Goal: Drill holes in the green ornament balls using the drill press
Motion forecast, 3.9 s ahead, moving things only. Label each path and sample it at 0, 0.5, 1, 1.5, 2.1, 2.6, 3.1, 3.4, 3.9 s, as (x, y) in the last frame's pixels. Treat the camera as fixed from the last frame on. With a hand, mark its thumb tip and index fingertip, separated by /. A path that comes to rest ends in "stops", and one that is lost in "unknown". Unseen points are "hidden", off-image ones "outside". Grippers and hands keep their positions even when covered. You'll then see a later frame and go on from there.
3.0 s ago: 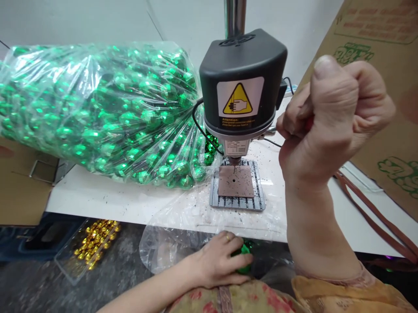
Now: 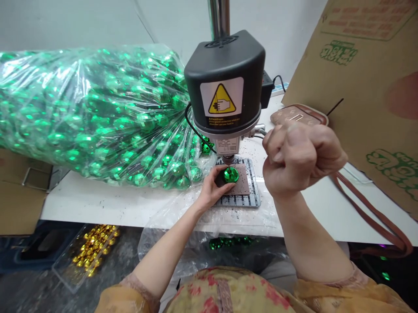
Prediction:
drill press feed lever with red grip: (266, 137) (265, 139) (265, 140) (266, 139) (273, 129) stops
green ornament ball: (231, 176) (231, 175) (231, 176) (230, 176) (240, 255) hidden hidden hidden hidden
green ornament ball: hidden hidden hidden hidden hidden hidden hidden (206, 164) (224, 171)
left hand: (236, 183)/(228, 168) (236, 184)/(228, 168) (236, 184)/(228, 168) (236, 183)/(228, 168) (242, 272)/(248, 252) (207, 168)/(213, 165) unknown
right hand: (291, 128)/(295, 161) (279, 145)/(288, 172) (273, 154)/(287, 176) (282, 136)/(289, 167) (296, 65)/(296, 119) (300, 66)/(294, 122) (294, 74)/(292, 126) (298, 75)/(295, 129) (304, 68)/(295, 126)

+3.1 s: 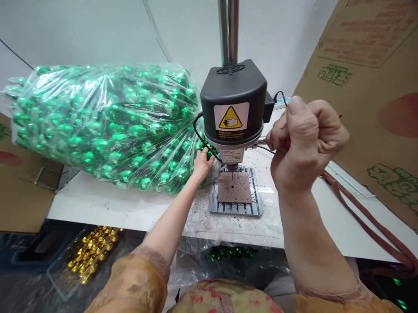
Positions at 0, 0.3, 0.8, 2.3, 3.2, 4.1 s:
drill press feed lever with red grip: (274, 141) (275, 142) (275, 143) (267, 149) (267, 153) (273, 143)
green ornament ball: hidden (211, 171) (228, 178) (234, 183) (234, 182) (237, 261)
right hand: (290, 100)/(290, 140) (293, 101)/(293, 143) (296, 99)/(293, 141) (284, 149)/(292, 175) (274, 166)/(287, 187) (292, 96)/(297, 132)

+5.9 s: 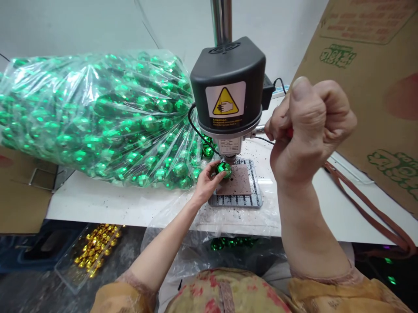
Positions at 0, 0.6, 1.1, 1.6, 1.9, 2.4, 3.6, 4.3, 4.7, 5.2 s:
drill press feed lever with red grip: (273, 131) (274, 132) (272, 131) (266, 135) (265, 136) (265, 137) (272, 129) stops
green ornament ball: (224, 170) (230, 175) (233, 176) (232, 176) (233, 176) (233, 176) (226, 192) hidden hidden hidden
green ornament ball: (208, 151) (208, 151) (208, 151) (208, 151) (208, 151) (208, 151) (208, 151) (208, 151) (205, 150) (220, 173)
left hand: (226, 171)/(221, 161) (234, 182)/(228, 166) (236, 182)/(230, 168) (237, 183)/(229, 168) (238, 183)/(230, 168) (237, 183)/(230, 168) (233, 207)/(231, 194) (211, 190)/(219, 187) (209, 156)/(211, 147) (220, 172)/(216, 164)
right hand: (297, 84)/(294, 128) (297, 81)/(294, 131) (296, 83)/(297, 130) (293, 114)/(295, 155) (292, 128)/(294, 161) (282, 140)/(291, 168) (289, 73)/(299, 114) (297, 71)/(297, 119) (297, 76)/(294, 123) (298, 76)/(296, 127)

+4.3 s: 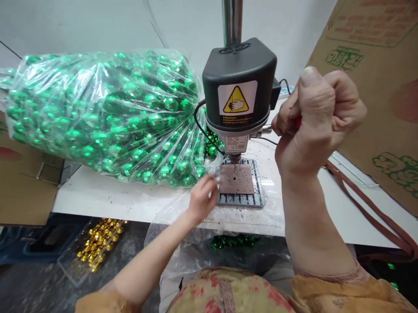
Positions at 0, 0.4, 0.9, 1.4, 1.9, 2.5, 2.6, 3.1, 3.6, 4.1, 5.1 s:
drill press feed lever with red grip: (279, 129) (281, 127) (282, 129) (283, 129) (283, 129) (274, 135) (274, 135) (273, 138) (273, 141) (282, 130) (280, 129)
green ornament ball: (211, 151) (208, 149) (224, 171) (230, 171) (237, 175) (236, 175) (236, 175) (236, 175) (236, 175) (233, 191) hidden
left hand: (214, 188)/(223, 185) (212, 155)/(214, 146) (224, 171)/(219, 163) (233, 175)/(229, 164) (239, 180)/(235, 167) (240, 180)/(234, 167) (240, 180)/(234, 167) (240, 180)/(235, 167) (240, 180)/(234, 167) (238, 200)/(236, 188) (204, 153)/(210, 150)
right hand: (307, 72)/(304, 118) (306, 77)/(302, 122) (307, 77)/(303, 126) (304, 78)/(305, 126) (300, 78)/(305, 126) (299, 126)/(298, 159) (297, 129)/(298, 160) (286, 142)/(295, 169) (280, 154)/(290, 175) (308, 75)/(303, 127) (306, 89)/(298, 134)

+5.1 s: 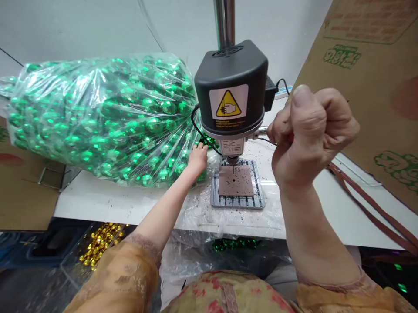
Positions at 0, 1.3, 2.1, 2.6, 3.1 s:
drill press feed lever with red grip: (275, 131) (278, 133) (271, 136) (269, 139) (270, 141)
green ornament ball: (201, 153) (235, 175) stops
left hand: (203, 155)/(209, 151) (237, 181)/(232, 169) stops
right hand: (299, 91)/(293, 136) (299, 99)/(277, 124) (293, 130)/(296, 162) (284, 145)/(292, 171) (277, 156)/(290, 178)

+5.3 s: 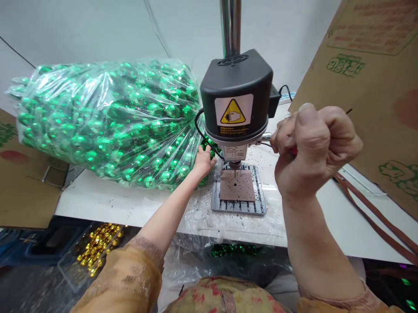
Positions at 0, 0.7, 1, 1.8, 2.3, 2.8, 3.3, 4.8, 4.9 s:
drill press feed lever with red grip: (278, 141) (281, 143) (281, 143) (274, 145) (272, 146) (273, 147) (279, 139) stops
green ornament ball: (209, 152) (227, 175) (232, 177) (236, 181) (237, 181) (237, 181) (234, 180) hidden hidden
left hand: (215, 157)/(213, 149) (230, 176)/(222, 168) (236, 180)/(229, 171) (242, 187)/(234, 172) (242, 187)/(234, 172) (243, 187)/(234, 171) (239, 185)/(231, 172) (213, 159)/(208, 161) (209, 164)/(208, 161)
right hand: (300, 110)/(296, 152) (302, 112)/(300, 151) (302, 113)/(300, 150) (299, 134)/(298, 168) (288, 147)/(298, 175) (283, 157)/(293, 181) (293, 93)/(305, 135) (304, 93)/(300, 137) (305, 93)/(301, 138)

